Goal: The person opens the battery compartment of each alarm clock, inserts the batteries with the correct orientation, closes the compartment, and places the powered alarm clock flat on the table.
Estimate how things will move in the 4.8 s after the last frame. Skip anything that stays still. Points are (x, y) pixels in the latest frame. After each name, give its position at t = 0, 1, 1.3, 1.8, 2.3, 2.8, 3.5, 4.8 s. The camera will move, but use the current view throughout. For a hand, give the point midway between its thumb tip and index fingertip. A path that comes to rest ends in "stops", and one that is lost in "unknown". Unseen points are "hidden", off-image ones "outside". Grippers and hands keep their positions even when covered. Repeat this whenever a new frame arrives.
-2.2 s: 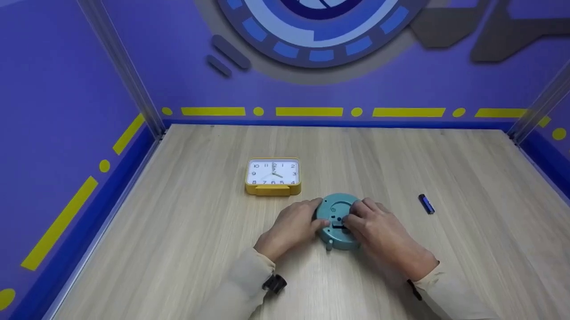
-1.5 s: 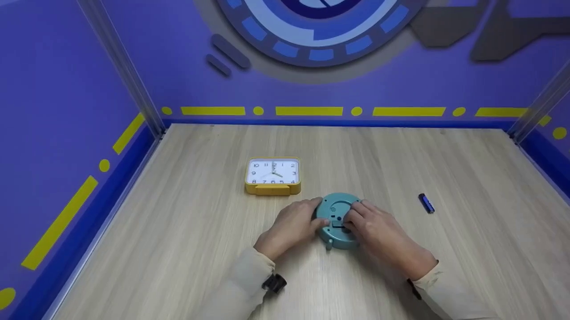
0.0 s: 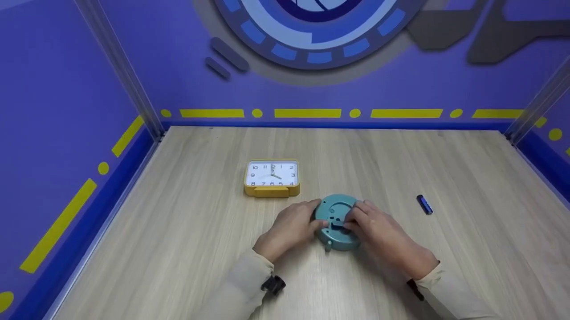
teal battery cover: (339, 224) (361, 212) (364, 209) (377, 210) (378, 217) stops
right hand: (350, 227) (369, 214) (375, 212) (383, 214) (384, 220) stops

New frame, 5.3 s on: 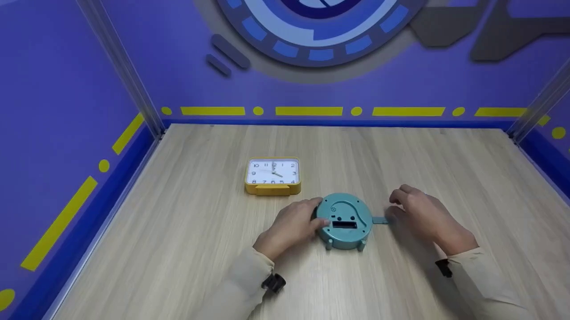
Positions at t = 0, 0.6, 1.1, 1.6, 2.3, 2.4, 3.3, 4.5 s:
right hand: (394, 211) (408, 200) (419, 194) (426, 195) (428, 205) stops

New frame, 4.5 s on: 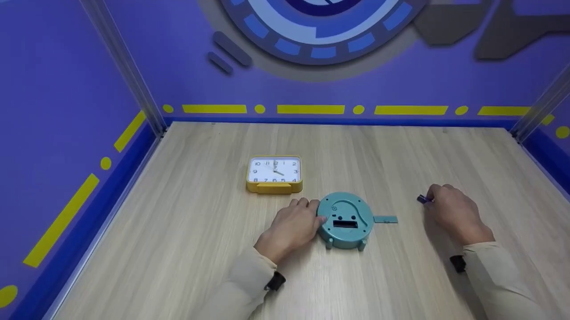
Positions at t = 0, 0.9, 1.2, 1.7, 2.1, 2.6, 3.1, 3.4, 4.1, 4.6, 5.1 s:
blue battery: (425, 200) (415, 196) (409, 195) (399, 199) (389, 203) (375, 211) (364, 219) (361, 220) (356, 222) (350, 223) (347, 223)
right hand: (431, 206) (416, 201) (410, 201) (400, 204) (389, 209) (376, 217) (365, 224) (363, 226) (359, 227) (355, 227) (351, 227)

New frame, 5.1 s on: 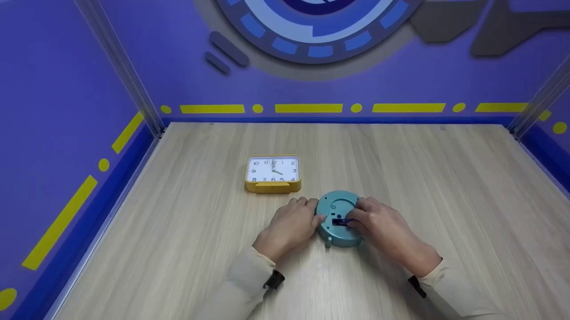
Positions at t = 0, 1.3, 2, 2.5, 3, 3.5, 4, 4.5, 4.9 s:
right hand: (350, 225) (357, 224) (354, 224) (357, 221) (367, 219) (367, 223) stops

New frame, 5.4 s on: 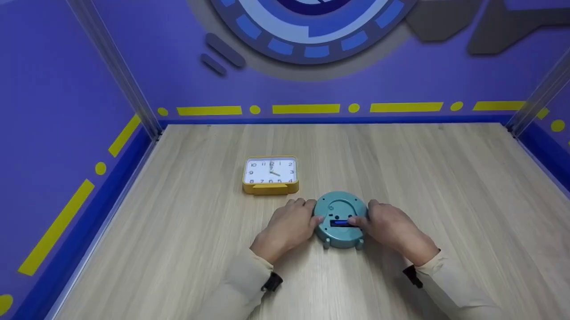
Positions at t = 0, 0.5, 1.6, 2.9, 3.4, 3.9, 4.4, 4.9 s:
right hand: (362, 223) (362, 224) (363, 223) (388, 213) (390, 216) (385, 220) stops

